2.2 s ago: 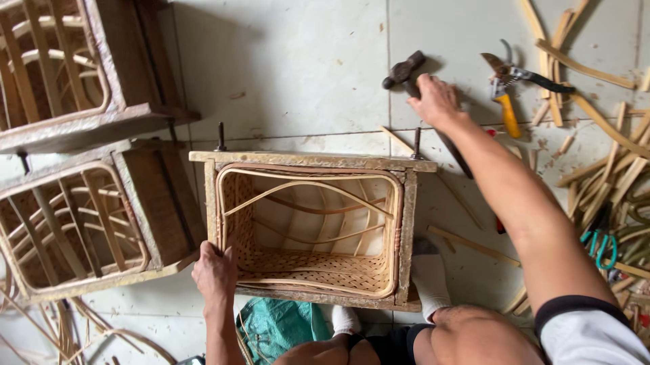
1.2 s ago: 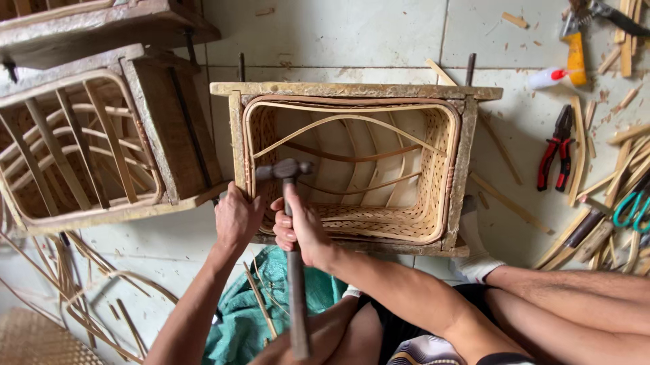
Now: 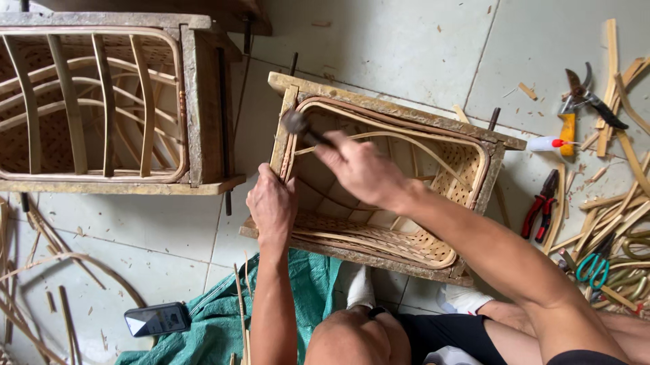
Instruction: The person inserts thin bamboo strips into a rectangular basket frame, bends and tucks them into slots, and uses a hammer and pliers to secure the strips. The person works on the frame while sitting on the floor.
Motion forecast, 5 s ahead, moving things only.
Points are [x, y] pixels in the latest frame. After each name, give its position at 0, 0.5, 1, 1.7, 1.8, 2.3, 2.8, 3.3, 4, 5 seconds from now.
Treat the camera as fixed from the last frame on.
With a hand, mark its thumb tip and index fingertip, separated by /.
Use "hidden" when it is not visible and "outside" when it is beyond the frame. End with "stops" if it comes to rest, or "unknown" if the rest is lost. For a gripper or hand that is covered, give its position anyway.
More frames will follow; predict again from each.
rectangular woven basket in wooden frame: [381, 185] [372, 186] [371, 186] [375, 189] [375, 189] [348, 188] [333, 193] [351, 189] [341, 188] [332, 187]
dark hammer: [340, 154] [344, 115] [326, 156] [563, 195] [546, 185] [519, 255] [512, 258] stops
red and black pliers: [541, 205] [541, 205] [541, 205] [541, 205] [541, 205] [541, 205] [541, 205] [555, 207] [483, 192] [465, 179]
left hand: [293, 178]/[273, 178] [286, 188]/[266, 189] [284, 185]/[267, 188] [362, 160]/[338, 133] [413, 140]/[404, 100] [419, 140]/[398, 109] [382, 145]/[355, 119] [405, 139]/[377, 111] [441, 137]/[411, 115] [438, 136]/[417, 114]
right hand: [326, 151]/[326, 156] [321, 108]/[315, 106] [300, 152]/[295, 136] [509, 163]/[496, 159] [497, 156]/[486, 156] [491, 246]/[500, 224] [478, 245]/[486, 231] [518, 221]/[560, 206] [470, 216]/[446, 201] [449, 199]/[438, 194]

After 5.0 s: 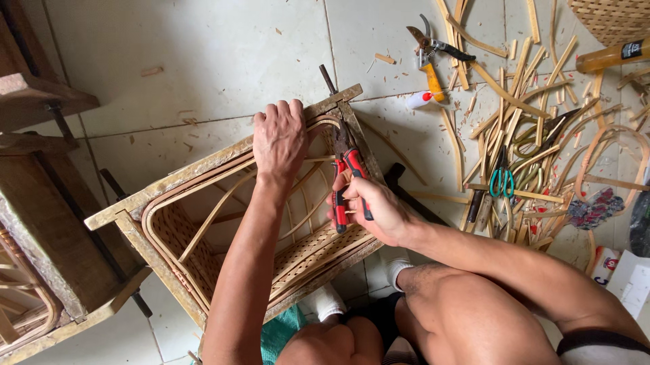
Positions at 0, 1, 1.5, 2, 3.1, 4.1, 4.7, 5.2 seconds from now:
rectangular woven basket in wooden frame: [249, 218] [265, 209] [249, 215] [249, 215] [283, 194] [290, 186] [291, 170] [293, 172]
red and black pliers: [347, 172] [400, 134] [436, 172] [440, 149] stops
long curved bamboo strip: [508, 98] [508, 98] [508, 98] [507, 96] [281, 187] [288, 178] [284, 172] [292, 168]
left hand: [321, 129]/[291, 117] [301, 133]/[264, 115] [310, 268]/[284, 230] [313, 293]/[287, 250] [219, 260]/[188, 265] [220, 257]/[186, 263] [216, 249]/[194, 233] [214, 249]/[195, 232]
right hand: [349, 190]/[339, 188] [397, 164]/[397, 166] [430, 189]/[439, 180] [485, 77]/[501, 58] [218, 237]/[184, 240] [220, 234]/[193, 237] [230, 227]/[210, 230] [234, 225]/[219, 223]

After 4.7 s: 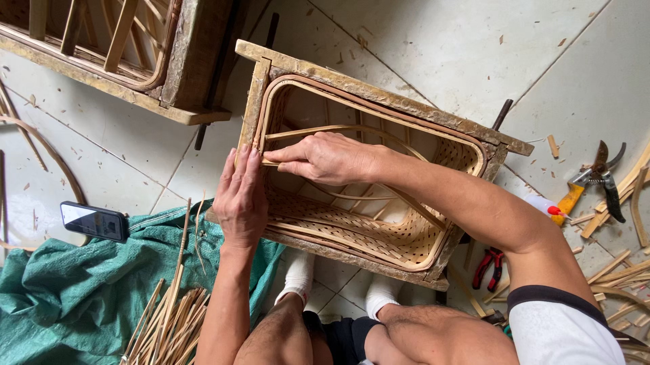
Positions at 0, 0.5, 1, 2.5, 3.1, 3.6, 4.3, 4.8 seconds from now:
rectangular woven basket in wooden frame: [364, 172] [363, 175] [313, 178] [347, 184] [345, 190] [339, 190] [305, 175] [314, 179]
long curved bamboo strip: [361, 174] [369, 177] [360, 192] stops
short curved bamboo strip: [511, 285] [511, 285] [511, 285] [511, 285] [511, 285] [511, 285] [511, 285] [529, 296]
left hand: [254, 174]/[253, 149] [253, 172]/[255, 149] [240, 193]/[230, 193] [248, 237]/[238, 211] [279, 265]/[274, 229] [311, 275]/[329, 248] [290, 261]/[302, 240] [304, 271]/[314, 246]
right hand: [282, 171]/[265, 157] [284, 171]/[276, 157] [525, 222]/[527, 212] [313, 257]/[319, 252] [317, 279]/[322, 245] [341, 287]/[348, 259] [410, 296]/[427, 283] [537, 274]/[545, 274]

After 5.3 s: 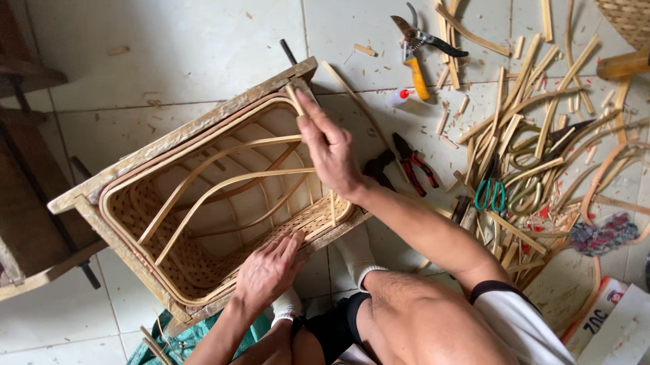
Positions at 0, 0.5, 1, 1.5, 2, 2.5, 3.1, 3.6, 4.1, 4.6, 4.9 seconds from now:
short curved bamboo strip: [323, 147] [305, 151] [305, 148] [300, 156] [303, 148] [304, 156] [296, 152] [303, 161] stops
left hand: [303, 263]/[298, 232] [299, 260]/[298, 232] [297, 257]/[299, 229] [296, 256]/[300, 230] [296, 261]/[299, 224] [299, 259]/[301, 230] [244, 123]/[245, 86] [240, 129]/[259, 104] [250, 194]/[217, 138] [256, 264]/[232, 215] [262, 277]/[260, 249]
right hand: [306, 120]/[302, 91] [290, 129]/[285, 105] [295, 125]/[291, 100] [279, 134]/[273, 110] [287, 132]/[283, 106] [283, 139]/[278, 114] [270, 136]/[263, 112] [269, 141]/[262, 123] [450, 125]/[454, 113] [478, 181]/[483, 170] [480, 180]/[466, 165]

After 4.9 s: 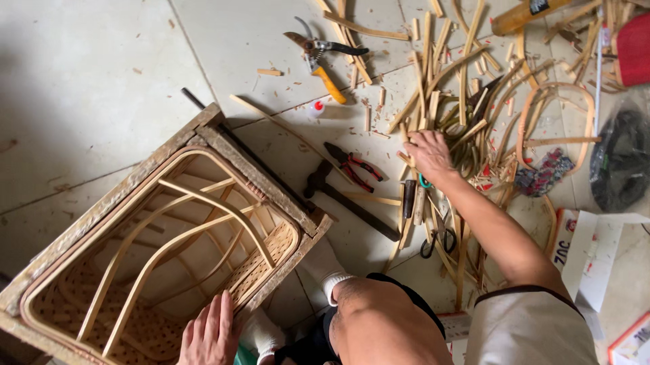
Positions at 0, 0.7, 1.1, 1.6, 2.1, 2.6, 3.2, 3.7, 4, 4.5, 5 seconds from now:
rectangular woven basket in wooden frame: [162, 262] [168, 254] [170, 255] [170, 252] [167, 254] [174, 246] [175, 222] [180, 216] [177, 223] [185, 222] [176, 224]
dark hammer: [348, 205] [348, 205] [359, 202] [358, 247] [341, 250] [386, 205] [364, 227] [358, 221] [359, 220] [379, 189] [157, 176]
left hand: [235, 317]/[223, 292] [235, 303]/[236, 293] [251, 288]/[253, 275] [252, 284]/[253, 270] [252, 291]/[240, 268] [226, 327]/[212, 305] [247, 293]/[226, 274] [246, 292]/[226, 274] [253, 295]/[221, 270] [137, 179]/[73, 154] [135, 175]/[94, 177]
right hand: [420, 156]/[404, 145] [322, 195]/[316, 182] [331, 187]/[335, 179] [345, 250]/[332, 235] [329, 256]/[311, 238] [371, 212]/[370, 212] [353, 227]/[353, 212] [349, 224]/[350, 206] [350, 224]/[350, 205] [371, 203]/[368, 197] [132, 188]/[117, 165]

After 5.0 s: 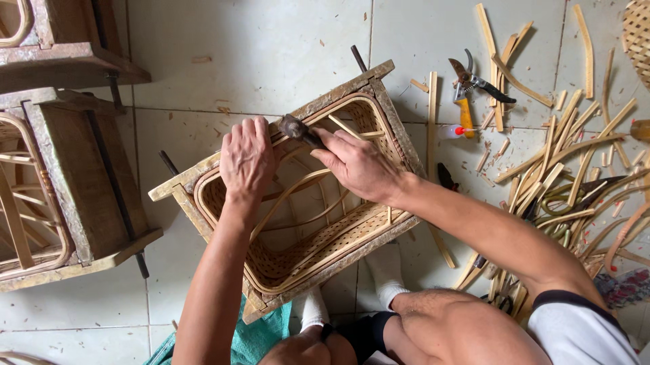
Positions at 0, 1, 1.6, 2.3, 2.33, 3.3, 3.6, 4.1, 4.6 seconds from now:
rectangular woven basket in wooden frame: [300, 193] [303, 203] [290, 202] [310, 196] [309, 195] [306, 202] [303, 188] [307, 200] [306, 199]
dark hammer: [330, 150] [427, 281] [433, 267] stops
teal-handled scissors: [526, 235] [526, 235] [523, 237] [567, 224] stops
knife with wooden handle: [504, 262] [504, 262] [504, 262] [524, 249] [526, 250] [346, 70] [307, 29] [381, 42] [473, 251]
left hand: [284, 138]/[257, 127] [241, 167]/[230, 154] [228, 175]/[221, 172] [278, 154]/[261, 149] [280, 153]/[261, 148] [289, 148]/[267, 142] [279, 153]/[237, 117] [253, 152]/[239, 144] [293, 175]/[256, 129]
right hand: [313, 152]/[308, 129] [415, 272]/[424, 259] [503, 244]/[526, 233] [510, 243]/[520, 243] [517, 242]/[523, 242] [330, 101]/[325, 104] [301, 89]/[303, 89] [351, 86]/[353, 94] [449, 252]/[424, 227]

